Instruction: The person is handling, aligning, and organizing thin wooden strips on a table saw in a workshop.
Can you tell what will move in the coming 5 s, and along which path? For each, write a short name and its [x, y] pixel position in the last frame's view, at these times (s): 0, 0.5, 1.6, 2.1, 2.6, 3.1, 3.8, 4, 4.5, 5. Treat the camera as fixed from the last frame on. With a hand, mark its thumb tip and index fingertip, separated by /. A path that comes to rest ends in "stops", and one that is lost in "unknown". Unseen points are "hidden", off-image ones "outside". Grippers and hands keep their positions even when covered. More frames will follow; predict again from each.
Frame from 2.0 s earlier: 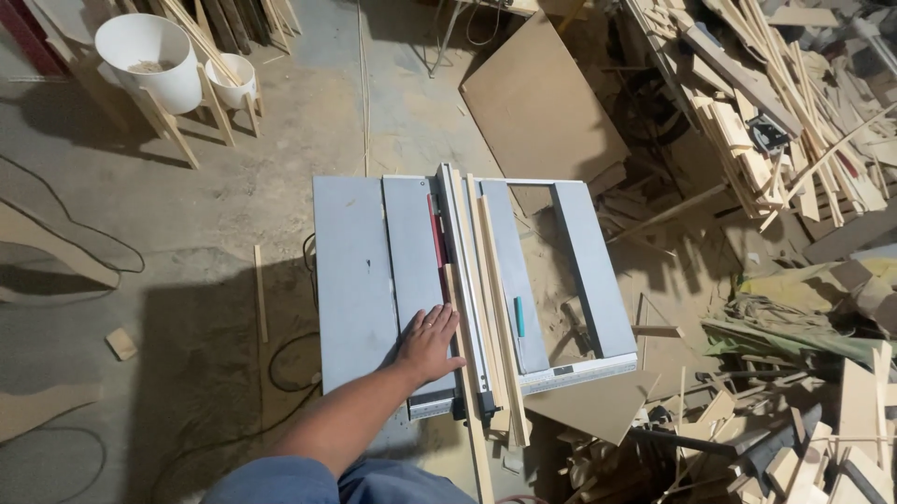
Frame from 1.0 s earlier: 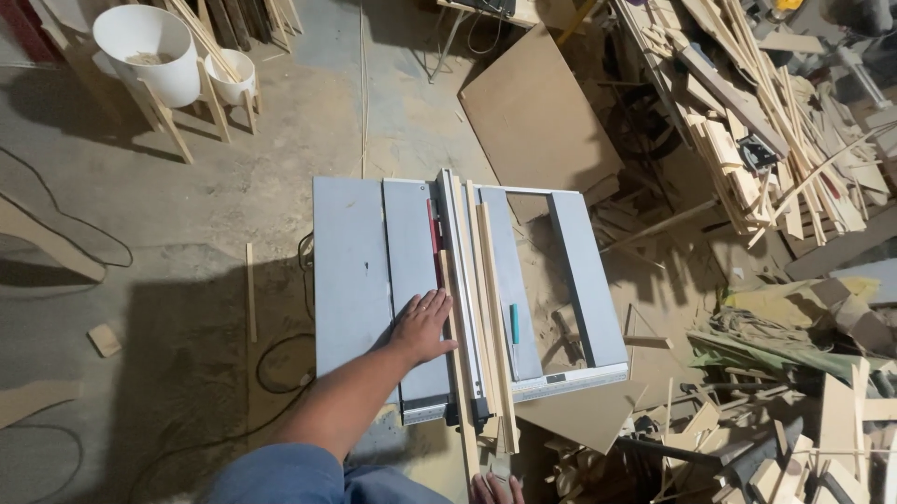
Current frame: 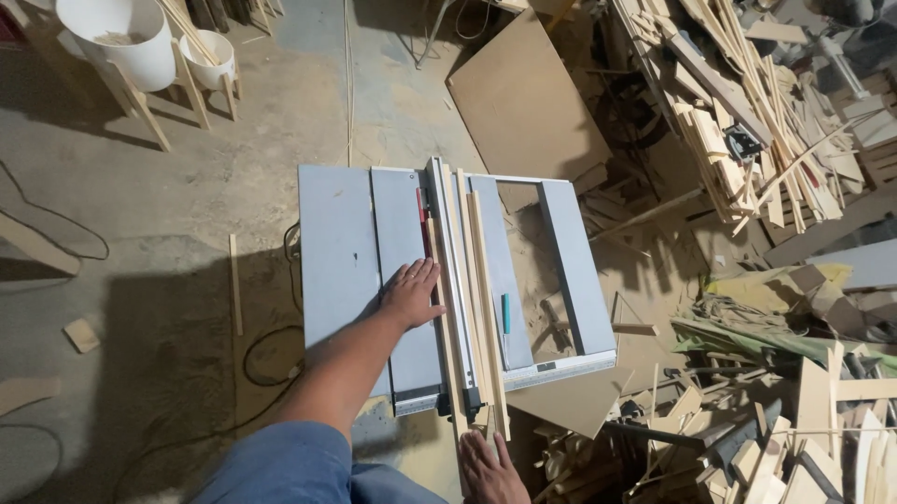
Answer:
thin pale wooden strip: [446, 333] [443, 323] [439, 296] [438, 282] [438, 265] [444, 258] [447, 243] [445, 238] [440, 222] [440, 212]
left hand: [445, 308]/[437, 265] [444, 299]/[437, 261] [441, 295]/[437, 260] [441, 297]/[438, 261] [445, 312]/[441, 277] [444, 337]/[443, 304] [441, 359]/[454, 318] [438, 360]/[454, 314] [427, 353]/[445, 304] [427, 342]/[443, 289]
right hand: [462, 490]/[455, 446] [464, 466]/[454, 431] [461, 441]/[449, 395] [449, 424]/[446, 378] [455, 390]/[447, 360] [450, 390]/[442, 358] [450, 375]/[443, 340] [453, 368]/[442, 331] [447, 349]/[441, 315] [460, 318]/[445, 302]

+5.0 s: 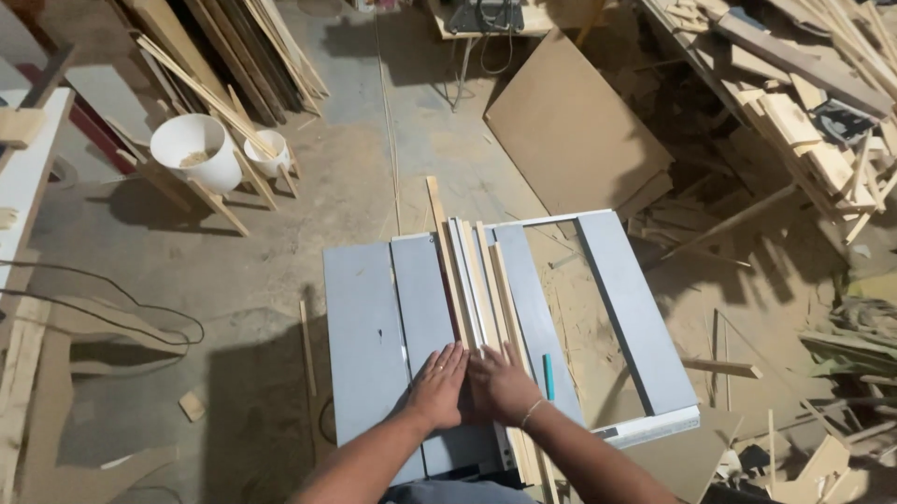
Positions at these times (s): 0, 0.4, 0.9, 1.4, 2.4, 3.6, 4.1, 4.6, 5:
thin pale wooden strip: [451, 273] [453, 285] [452, 276] [447, 267] [447, 244] [442, 215] [439, 193] [420, 219] [444, 286]
left hand: [456, 411]/[467, 352] [473, 409]/[467, 345] [468, 394]/[463, 350] [475, 389]/[461, 327] [466, 339]/[456, 300] [459, 298]/[451, 266] [449, 259]/[442, 237] [432, 302]/[433, 304] [446, 371]/[447, 388]
right hand: [479, 388]/[465, 369] [505, 355]/[509, 342] [475, 288]/[482, 268] [422, 232]/[445, 223] [430, 221]/[442, 219] [433, 197]/[440, 197] [451, 186]/[448, 176] [418, 176]/[420, 186] [443, 333]/[454, 343]

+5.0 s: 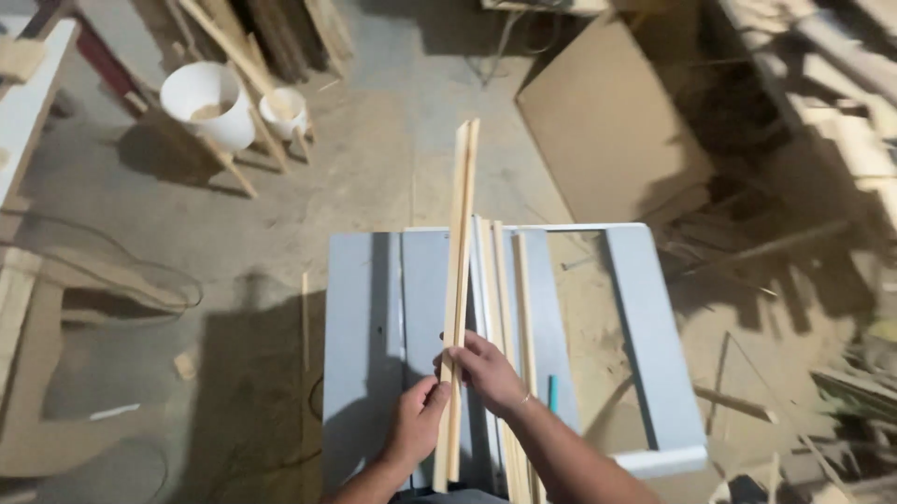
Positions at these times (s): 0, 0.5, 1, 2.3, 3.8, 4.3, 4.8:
thin pale wooden strip: [457, 294] [535, 414] [631, 476] [521, 466] outside outside outside
bunch of thin wooden strips: [528, 350] [528, 350] [528, 350] [528, 350] [345, 450] [303, 499] outside
left hand: [447, 385]/[447, 403] [531, 451]/[530, 436] [512, 415]/[502, 406] [522, 455]/[517, 447] outside outside outside
right hand: [450, 348]/[461, 360] [538, 455]/[534, 462] [605, 471]/[592, 493] outside outside unknown

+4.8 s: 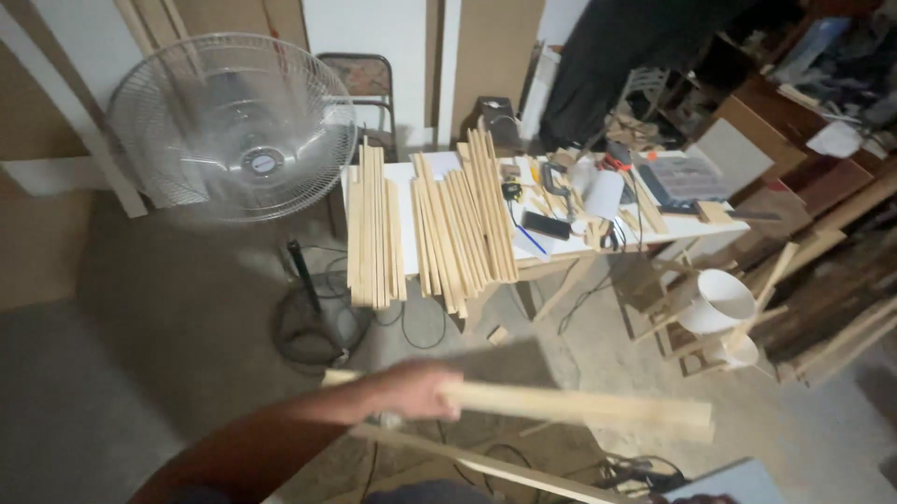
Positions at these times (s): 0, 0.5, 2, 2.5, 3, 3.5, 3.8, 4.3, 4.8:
thin pale wooden strip: [519, 402] [578, 370] [399, 232] [406, 249] [405, 244] [404, 238] [404, 238] [404, 238] hidden
bunch of thin wooden strips: [498, 469] [582, 375] [406, 237] [412, 252] [410, 245] [409, 238] [409, 238] [409, 238] hidden
pale wooden slat: [378, 227] [378, 227] [378, 227] [378, 227] [378, 227] [378, 227] [373, 228] [371, 234] [449, 275]
pale wooden slat: [392, 234] [392, 234] [392, 234] [392, 234] [392, 234] [384, 229] [382, 234] [381, 240] [462, 281]
left hand: [455, 417]/[459, 402] [518, 430]/[509, 419] [410, 290]/[417, 310] [419, 333]/[424, 347] [414, 348]/[413, 355] [352, 326]/[356, 333] [350, 320]/[357, 327] [378, 239]/[388, 250] [454, 264]/[464, 276]
right hand: [703, 499]/[692, 485] [661, 321]/[722, 288] [417, 331]/[411, 342] [425, 340]/[417, 355] [430, 326]/[416, 347] [385, 311]/[384, 322] [384, 325]/[383, 333] [375, 342]/[384, 357] [435, 463]/[440, 464]

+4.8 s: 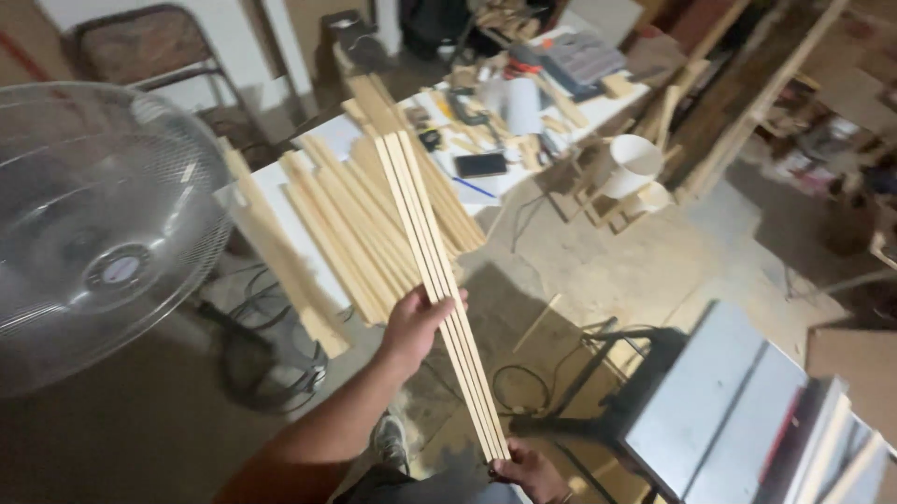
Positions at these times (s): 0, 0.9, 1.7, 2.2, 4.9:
pale wooden slat: [437, 297] outside [862, 485] [730, 410] [722, 420]
pale wooden slat: [451, 294] outside outside outside outside
left hand: [454, 299]/[463, 299] outside [787, 418]/[822, 434] [692, 408]/[694, 412] outside
right hand: [492, 465]/[496, 462] outside outside outside outside

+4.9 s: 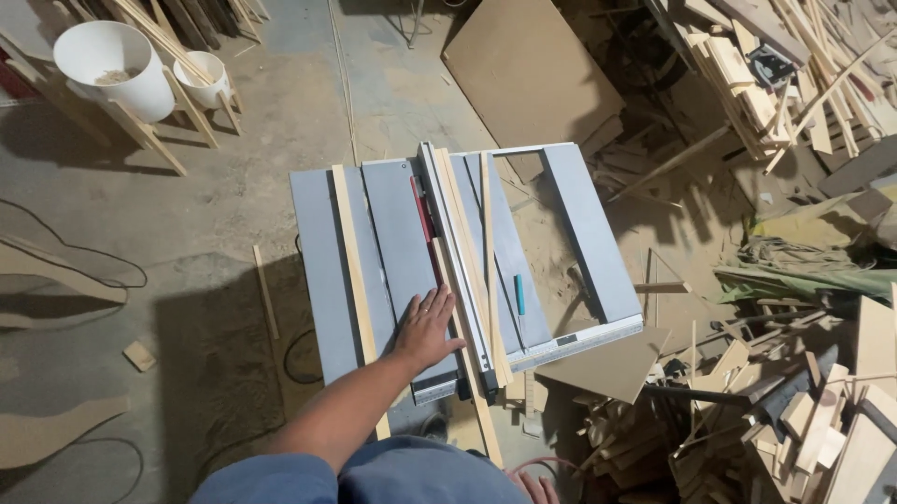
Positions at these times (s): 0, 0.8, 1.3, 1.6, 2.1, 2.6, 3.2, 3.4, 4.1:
pale wooden slat: [465, 353] [458, 332] [456, 315] [453, 305] [450, 294] [449, 281] [443, 266] [440, 257] [443, 242]
left hand: [466, 342]/[453, 293] [459, 315]/[447, 268] [455, 299]/[443, 254] [451, 291]/[441, 249] [448, 281]/[440, 244] [448, 278]/[440, 241] [452, 291]/[444, 258] [453, 300]/[447, 265] [462, 321]/[456, 286]
right hand: [500, 491]/[504, 470] [482, 502]/[484, 449] [503, 463]/[483, 434] [480, 464]/[478, 421] [483, 449]/[473, 409] [480, 431]/[469, 393] [467, 406]/[470, 392] [468, 401]/[466, 372] [464, 370]/[460, 350]

